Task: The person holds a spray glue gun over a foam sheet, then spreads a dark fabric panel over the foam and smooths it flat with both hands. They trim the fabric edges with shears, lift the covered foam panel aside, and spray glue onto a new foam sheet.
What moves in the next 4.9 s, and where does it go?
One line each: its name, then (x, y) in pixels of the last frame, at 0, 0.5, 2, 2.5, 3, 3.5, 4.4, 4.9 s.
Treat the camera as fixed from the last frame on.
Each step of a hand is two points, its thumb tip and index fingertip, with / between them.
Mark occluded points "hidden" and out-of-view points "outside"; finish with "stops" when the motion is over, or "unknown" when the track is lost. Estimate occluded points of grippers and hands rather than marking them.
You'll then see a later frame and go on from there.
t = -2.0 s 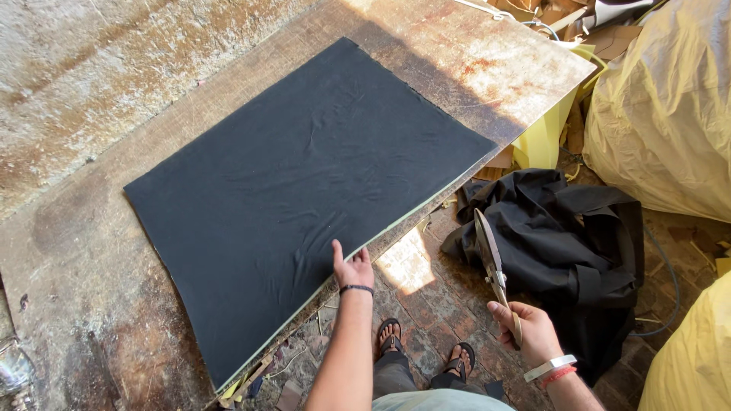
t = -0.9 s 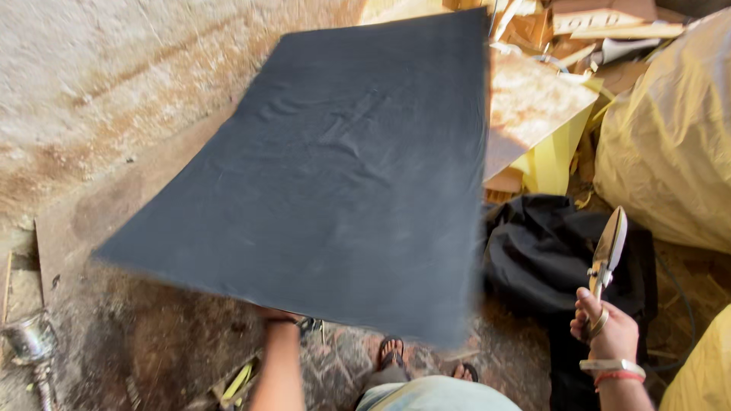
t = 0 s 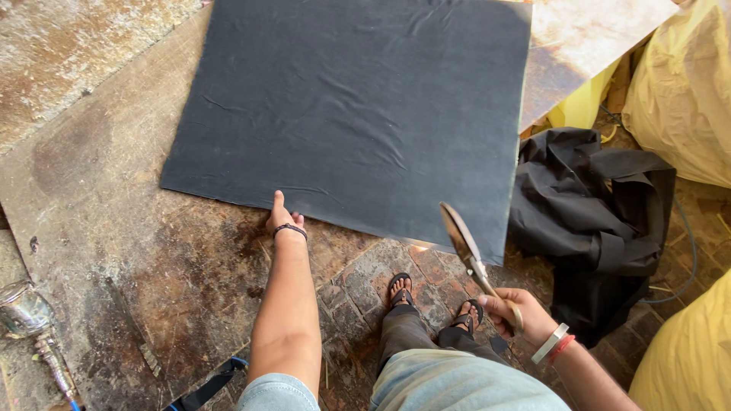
large black fabric-covered foam panel: (354, 108) (319, 137) (258, 228) (257, 191) stops
large metal shears: (474, 266) (460, 264) (476, 168) (482, 176) (433, 206) (354, 258) (329, 270) (337, 275)
left hand: (277, 185)/(278, 201) (238, 224)/(245, 224) (391, 250)/(397, 253) (425, 231)/(431, 230) (419, 230)/(421, 232) (436, 249)/(441, 256) (326, 323)/(316, 325) (292, 307)/(292, 312)
right hand: (482, 298)/(490, 313) (442, 265)/(452, 270) (496, 186)/(507, 188) (506, 171)/(502, 169) (452, 204)/(462, 199) (366, 261)/(378, 248) (348, 273)/(359, 266) (354, 274)/(363, 269)

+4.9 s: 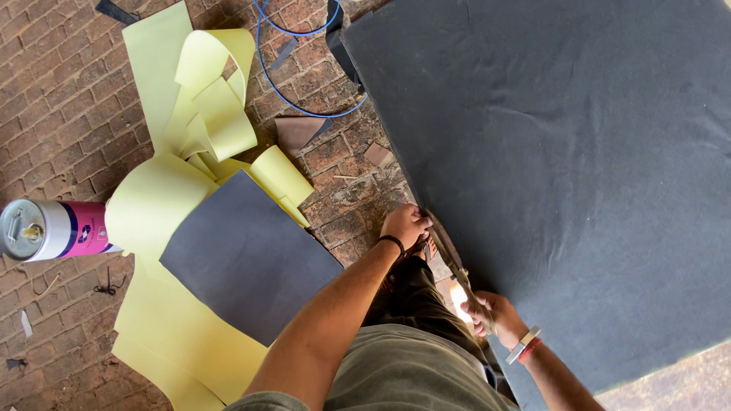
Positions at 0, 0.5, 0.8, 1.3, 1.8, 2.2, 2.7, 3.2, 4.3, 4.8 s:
large metal shears: (460, 276) (469, 281) (467, 277) (434, 216) (405, 158) (405, 152) (396, 131) (392, 116) (386, 105) (363, 111)
short fabric offcut: hidden hidden (424, 245) (386, 276) (380, 277) hidden hidden hidden hidden hidden
left hand: (431, 218)/(423, 214) (427, 229)/(419, 218) (431, 229)/(427, 232) (419, 241)/(414, 239) (401, 262)/(398, 257) (370, 226)/(366, 213) (362, 204)/(360, 195) (340, 173)/(342, 164) (348, 60)/(352, 62) (370, 68)/(372, 74)
right hand: (461, 301)/(462, 307) (474, 311)/(476, 317) (472, 305)/(472, 307) (435, 239)/(440, 251) (403, 174)/(409, 190) (403, 169)/(409, 186) (392, 148)/(401, 165) (388, 135)/(395, 153) (377, 126)/(373, 139) (330, 125)/(323, 136)

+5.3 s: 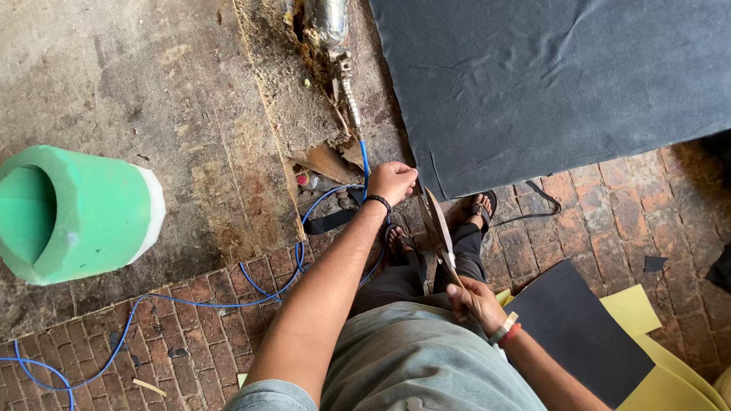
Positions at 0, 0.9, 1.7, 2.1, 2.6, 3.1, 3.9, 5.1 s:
large metal shears: (443, 249) (438, 237) (429, 198) (424, 186) (416, 163) (409, 135) (262, 110) (236, 126)
small black fabric scrap: hidden hidden (407, 185) (404, 191) (389, 180) (384, 154) (319, 183) (608, 208)
left hand: (415, 172)/(413, 177) (414, 173)/(412, 176) (407, 178)/(405, 183) (400, 179)/(398, 184) (386, 170)/(386, 175) (380, 147)/(379, 152) (313, 189)/(314, 187) (502, 197)/(505, 197)
right hand: (450, 286)/(452, 297) (434, 261)/(439, 276) (429, 223)/(434, 239) (423, 205)/(430, 223) (417, 179)/(424, 199) (410, 165)/(418, 184) (280, 140)/(299, 147) (626, 197)/(621, 197)

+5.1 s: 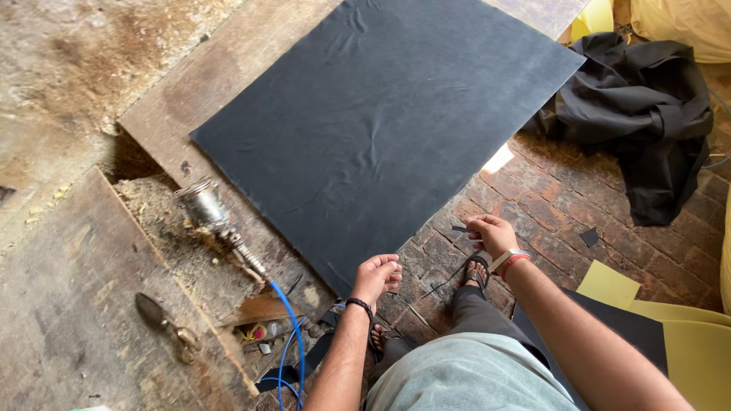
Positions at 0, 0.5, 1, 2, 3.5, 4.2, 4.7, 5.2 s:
large black fabric-covered foam panel: (383, 131) (385, 119) (399, 70) (627, 290) outside outside outside outside
pale green foam sheet with dark backing: (611, 337) (611, 337) (611, 337) (611, 337) (611, 337) (611, 337) outside outside
left hand: (395, 261)/(399, 259) (400, 213)/(412, 218) (388, 146)/(399, 157) (612, 293)/(603, 294) outside outside (449, 372)/(445, 372) (458, 395)/(485, 375)
right hand: (466, 217)/(464, 218) (501, 166)/(498, 164) (483, 87)/(477, 95) outside outside outside outside outside

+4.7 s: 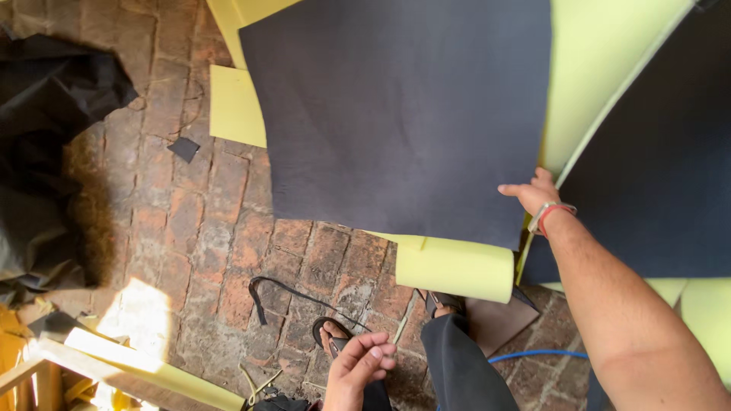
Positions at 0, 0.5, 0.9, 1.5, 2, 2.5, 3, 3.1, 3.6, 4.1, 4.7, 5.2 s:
pale green foam sheet with dark backing: (400, 120) (361, 120) (6, 93) outside outside outside outside outside outside outside outside outside
left hand: (374, 348)/(383, 337) (393, 352)/(346, 306) (293, 375)/(232, 344) outside outside outside outside outside outside outside outside outside
right hand: (502, 185)/(540, 168) (430, 180)/(427, 176) outside unknown

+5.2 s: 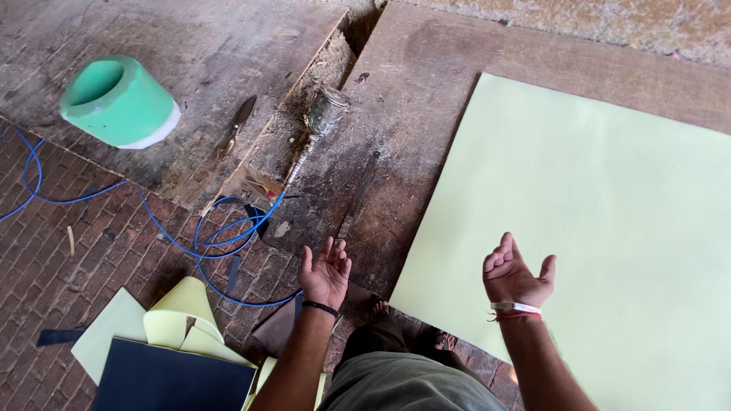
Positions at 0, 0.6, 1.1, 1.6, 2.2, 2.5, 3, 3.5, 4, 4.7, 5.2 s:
metal spray glue gun: (319, 126) (319, 126) (326, 137) (378, 120) (624, 162) (550, 161) (573, 105) (669, 121) outside outside outside
blue air hose: (234, 237) (234, 237) (234, 237) (233, 233) (397, 291) (386, 326) (371, 312) (390, 306) (470, 329) (483, 353) (445, 399)
left hand: (305, 245)/(332, 237) (321, 194)/(319, 187) (319, 189)/(315, 183) (349, 195)/(348, 183) (389, 291)/(392, 288) (384, 315)/(378, 313) (366, 306)/(354, 319) (391, 300)/(377, 313) (490, 330)/(471, 336) (515, 366)/(501, 360) outside/(459, 402)
right hand: (555, 256)/(507, 234) (489, 210)/(451, 196) (421, 223)/(406, 218) (338, 191)/(366, 177) (549, 201)/(576, 188) (521, 203)/(528, 189) (533, 143)/(543, 135) (609, 153)/(625, 143) outside outside outside

